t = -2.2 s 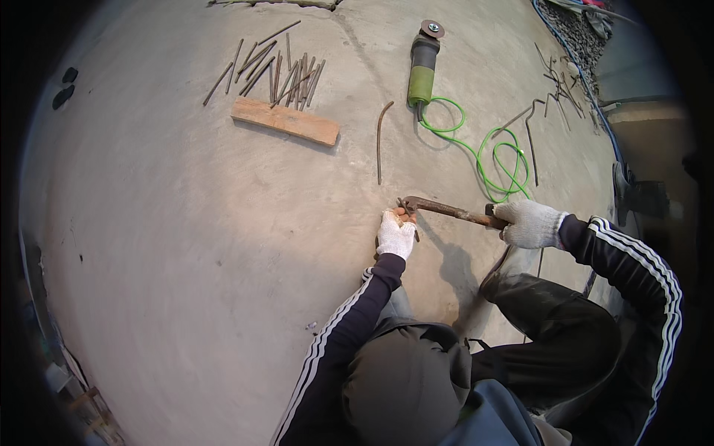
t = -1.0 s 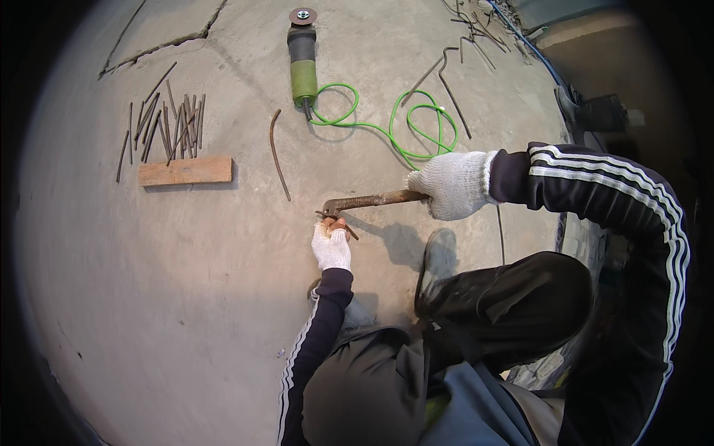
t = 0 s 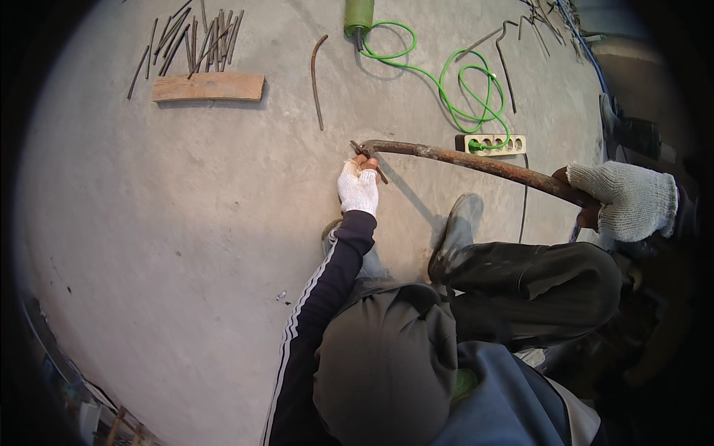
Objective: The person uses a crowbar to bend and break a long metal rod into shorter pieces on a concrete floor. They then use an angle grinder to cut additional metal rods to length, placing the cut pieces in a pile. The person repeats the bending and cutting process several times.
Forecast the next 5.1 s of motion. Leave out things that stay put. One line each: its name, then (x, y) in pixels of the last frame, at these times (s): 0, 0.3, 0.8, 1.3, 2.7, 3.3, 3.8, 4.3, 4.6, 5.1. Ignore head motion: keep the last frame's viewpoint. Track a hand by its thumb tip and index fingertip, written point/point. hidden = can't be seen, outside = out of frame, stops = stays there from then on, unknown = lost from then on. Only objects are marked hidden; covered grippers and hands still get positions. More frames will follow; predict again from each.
rusty crowbar (rebar bender): (457, 157) (461, 163) (450, 160) (444, 172) (454, 218) (466, 238) (450, 261) (453, 231) (454, 225) (470, 239)
short metal rod: (371, 163) (373, 162) (375, 169) (375, 175) (380, 173) (380, 173) (380, 173) (380, 173) (393, 159) (393, 155)
left hand: (373, 159)/(367, 156) (374, 160)/(369, 156) (377, 166)/(371, 163) (379, 172)/(373, 171) (468, 208)/(448, 205) (470, 229)/(468, 223) (462, 246)/(443, 239) (441, 223)/(449, 214) (409, 180)/(394, 174) (402, 172)/(392, 177)
right hand: (585, 218)/(560, 184) (591, 237)/(571, 196) (604, 227)/(568, 177) (599, 246)/(572, 210) (579, 305)/(565, 275) (533, 323)/(531, 298) (500, 359)/(505, 337) (500, 332)/(507, 314) (501, 326)/(511, 308) (508, 341)/(518, 322)

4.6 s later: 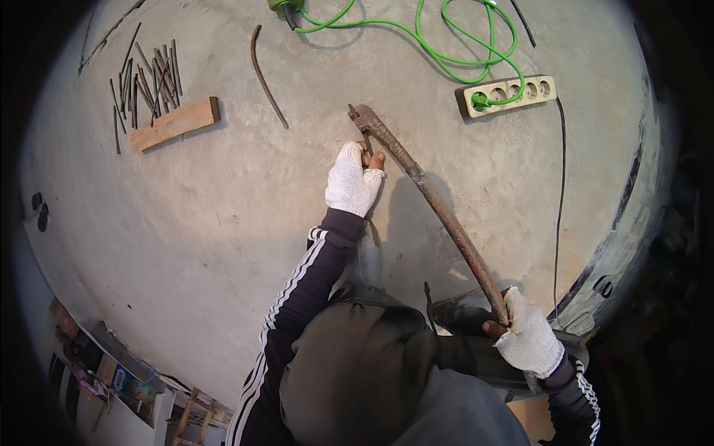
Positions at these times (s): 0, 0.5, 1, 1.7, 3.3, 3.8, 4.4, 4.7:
rusty crowbar (rebar bender): (437, 206) (454, 224) (465, 223) (456, 231) stops
short metal rod: (364, 134) (363, 129) (366, 131) (363, 134) (364, 137) (361, 140) (358, 148) (358, 148)
left hand: (382, 157)/(366, 151) (374, 148)/(366, 154) (377, 152)/(367, 158) (377, 154)/(369, 160) (378, 156)/(373, 159) (375, 157)/(371, 157) (431, 225)/(437, 200) (440, 227)/(441, 211)
right hand: (488, 326)/(503, 305) (492, 345)/(508, 323) (514, 347)/(532, 325) (507, 352)/(523, 326) (511, 354)/(526, 328) (505, 356)/(519, 332) (517, 354)/(529, 323) (514, 353)/(524, 325)

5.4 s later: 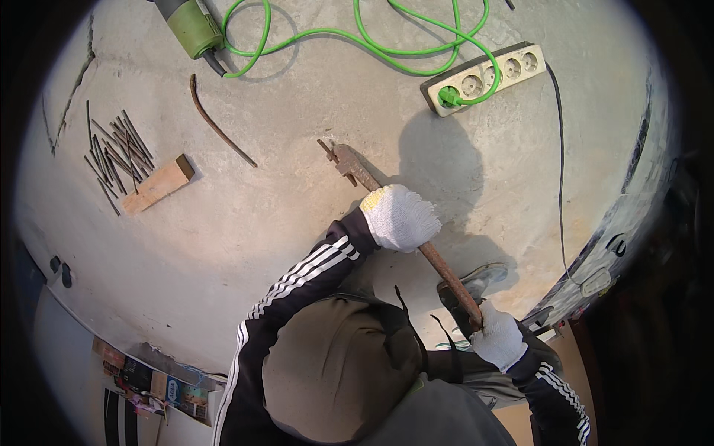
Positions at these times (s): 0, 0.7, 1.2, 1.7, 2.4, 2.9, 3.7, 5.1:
rusty crowbar (rebar bender): (422, 243) (444, 210) (449, 224) (453, 216) (332, 286) (311, 315) (617, 107) (601, 19)
short metal rod: (338, 163) (341, 139) (341, 133) (304, 141) (284, 157) stops
left hand: (416, 241)/(421, 228) (352, 169)/(334, 165) (351, 153)/(343, 155) (319, 151)/(317, 153) (60, 320)/(87, 331) unknown
right hand: (477, 328)/(483, 315) (500, 307)/(496, 279) (485, 314)/(489, 301) (481, 299)/(491, 283) (412, 253)/(430, 241) (306, 156)/(311, 145) (615, 180)/(616, 179) outside

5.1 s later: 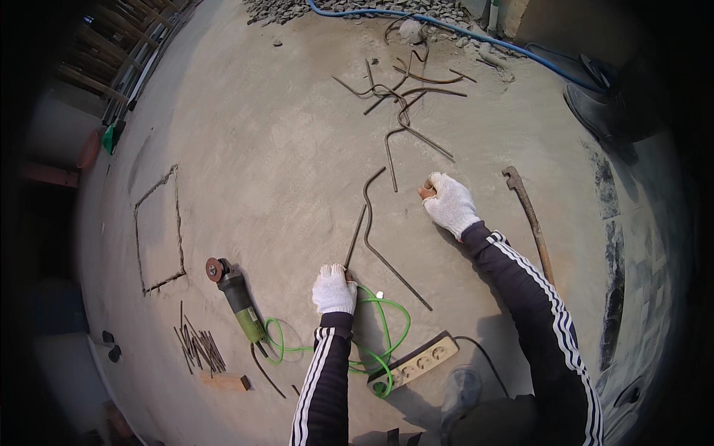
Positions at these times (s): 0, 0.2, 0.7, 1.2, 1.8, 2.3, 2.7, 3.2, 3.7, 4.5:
curved rusty metal rod: (264, 374) (264, 374) (264, 374) (264, 374) (264, 374) (264, 374) (264, 374) (266, 369) (247, 386) (256, 406)
long straight metal rod: (353, 245) (353, 247) (350, 243) (347, 236) (223, 362) (279, 401) (254, 392) (265, 399) (264, 399) (209, 351)
left hand: (348, 278)/(342, 273) (348, 277)/(341, 273) (341, 268)/(336, 266) (342, 251)/(348, 248) (223, 392)/(226, 395) (294, 413)/(297, 415) (272, 397)/(277, 395) (282, 404)/(287, 401) (282, 403)/(288, 401) (236, 364)/(226, 356)
right hand: (421, 193)/(432, 191) (396, 178)/(410, 174) (376, 216)/(385, 213) (377, 239)/(378, 240) (350, 270)/(353, 266) (344, 371)/(342, 363) (302, 394)/(300, 383) (280, 368)/(285, 360) (267, 377)/(272, 370) (298, 386)/(304, 380)

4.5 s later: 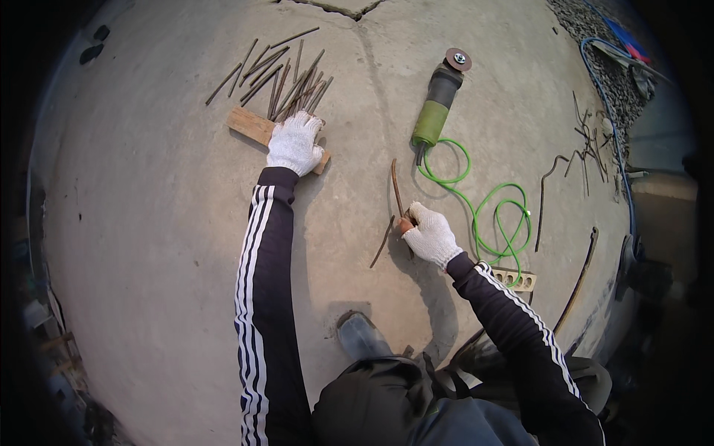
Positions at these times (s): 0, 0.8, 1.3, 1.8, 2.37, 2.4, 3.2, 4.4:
short metal rod: (383, 242) (383, 242) (383, 242) (383, 241) (309, 145) (296, 131) hidden hidden
curved rusty metal rod: (399, 205) (414, 230) (423, 224) (436, 231) (436, 231) (436, 231) (427, 228) (314, 240)
long straight metal rod: (301, 95) (284, 103) (283, 128) (256, 163) (222, 182) (221, 181) (341, 229) (350, 232)
wooden block: (279, 139) (247, 201) stops
left hand: (312, 138)/(307, 120) (286, 143)/(276, 130) (272, 157)/(265, 154) (262, 206)/(253, 208) (240, 246)/(242, 241) (240, 248)/(243, 242) (325, 278)/(318, 277) (311, 247)/(305, 250)
right hand: (403, 223)/(411, 222) (420, 252)/(427, 249) (427, 245)/(436, 234) (381, 249)/(396, 247) (329, 169)/(342, 175) (334, 174)/(345, 178) (430, 248)/(438, 245) (399, 273)/(402, 271)

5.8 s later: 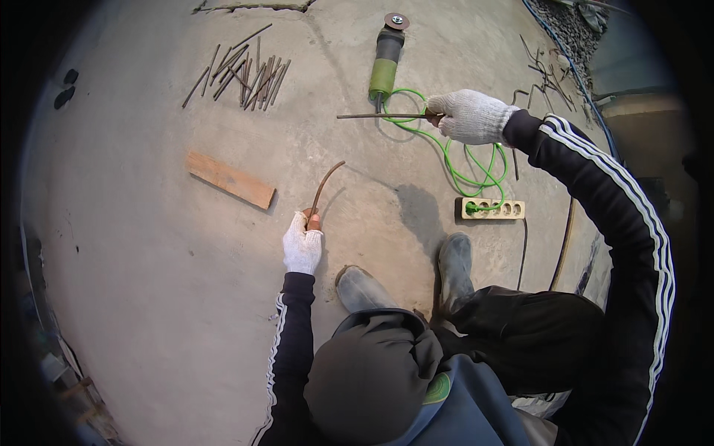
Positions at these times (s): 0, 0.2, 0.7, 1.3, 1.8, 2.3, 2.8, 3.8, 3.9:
curved rusty metal rod: (318, 195) (365, 228) (350, 191) (401, 186) stops
long straight metal rod: (396, 116) (399, 149) (354, 186) (215, 169) (258, 142) (249, 143) (254, 156) (211, 180) (211, 180)
wooden block: (231, 180) (231, 180) (231, 180) (229, 176) (268, 147) (266, 144) stops
green and black angle grinder: (386, 60) (386, 60) (386, 60) (386, 60) (388, 65) (393, 66) (387, 86) (352, 124) (351, 122)
left hand: (316, 215)/(315, 211) (354, 241)/(352, 234) (342, 208)/(338, 197) (251, 175)/(221, 195) (285, 163)/(258, 172) (298, 157)/(267, 169) (274, 186)/(255, 184) (328, 103)/(342, 116) (327, 101)/(342, 116)
right hand: (439, 125)/(431, 123) (447, 150)/(438, 142) (383, 188)/(377, 173) (333, 155)/(339, 148) (380, 64)/(408, 60) (383, 71)/(401, 70) (385, 102)/(394, 89) (355, 126)/(339, 137) (354, 125)/(338, 136)

